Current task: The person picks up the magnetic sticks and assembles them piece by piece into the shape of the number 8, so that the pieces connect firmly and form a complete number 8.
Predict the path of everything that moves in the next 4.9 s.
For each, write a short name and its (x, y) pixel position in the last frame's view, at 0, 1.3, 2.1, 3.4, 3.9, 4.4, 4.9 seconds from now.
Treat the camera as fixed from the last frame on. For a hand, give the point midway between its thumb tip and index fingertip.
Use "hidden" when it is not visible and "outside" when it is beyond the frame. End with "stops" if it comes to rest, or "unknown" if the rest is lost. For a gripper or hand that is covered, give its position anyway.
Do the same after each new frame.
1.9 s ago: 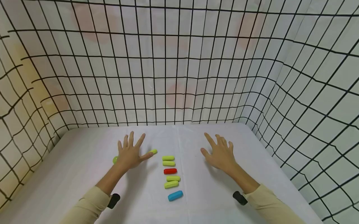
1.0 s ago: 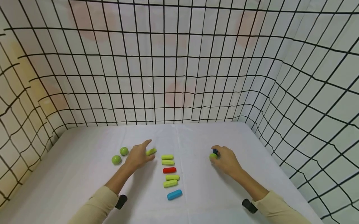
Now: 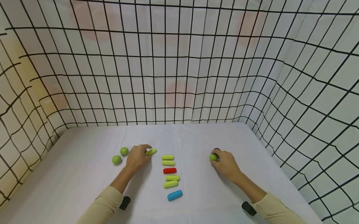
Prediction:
lime green magnetic stick: (151, 152) (158, 150) (162, 147) stops
green magnetic ball: (213, 157) (187, 149) (175, 146) stops
left hand: (152, 152) (159, 150) (164, 147) (165, 145) (156, 144) (138, 142) (130, 149)
right hand: (214, 157) (188, 149) (176, 145) stops

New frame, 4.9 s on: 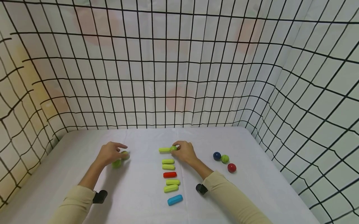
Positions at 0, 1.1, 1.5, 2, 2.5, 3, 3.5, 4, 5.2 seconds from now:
green magnetic ball: (125, 154) (129, 149) (143, 148) (151, 149) (153, 151) stops
left hand: (130, 152) (133, 149) (147, 147) (155, 149) (157, 150) stops
right hand: (175, 149) (174, 148) (175, 148) (175, 149) (175, 149) (175, 149) (175, 149) (175, 149) (169, 159)

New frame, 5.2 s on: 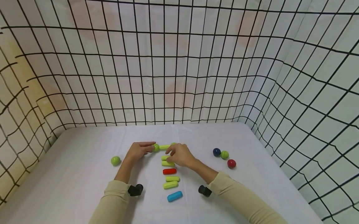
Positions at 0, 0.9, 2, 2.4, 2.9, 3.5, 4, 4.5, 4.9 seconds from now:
lime green magnetic stick: (167, 158) (167, 158) (167, 157) (165, 156) (163, 154) (160, 154) (158, 154) stops
right hand: (169, 157) (169, 156) (169, 157) (168, 156) (166, 155) (161, 153) (160, 153) stops

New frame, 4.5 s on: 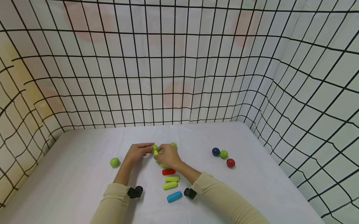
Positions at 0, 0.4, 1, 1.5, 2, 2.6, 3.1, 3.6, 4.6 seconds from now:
left hand: (156, 145) (156, 146) (155, 146) (155, 146) (155, 146) (155, 146) (156, 146) (156, 146) (139, 144)
right hand: (159, 154) (158, 155) (157, 156) (157, 156) (157, 156) (160, 143) (158, 147) stops

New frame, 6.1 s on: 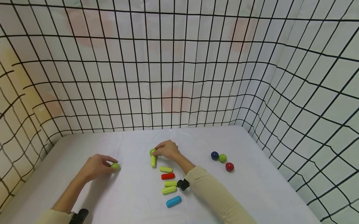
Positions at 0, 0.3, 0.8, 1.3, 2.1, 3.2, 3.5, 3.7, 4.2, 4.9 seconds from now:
green magnetic ball: (116, 167) (124, 168) (143, 171) (151, 171) (155, 169) stops
left hand: (120, 167) (129, 167) (148, 170) (157, 171) (159, 168) stops
right hand: (156, 151) (156, 151) (157, 151) (157, 151) (157, 151) (157, 151) (158, 149) (162, 144) (166, 156) (168, 169)

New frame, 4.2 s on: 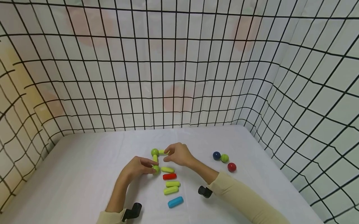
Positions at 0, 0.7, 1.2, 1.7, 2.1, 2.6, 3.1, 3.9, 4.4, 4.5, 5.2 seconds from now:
right hand: (167, 156) (169, 169) (169, 169) (169, 168) (168, 169) (168, 169) (167, 169) (169, 167) (185, 153) (190, 151) (216, 148)

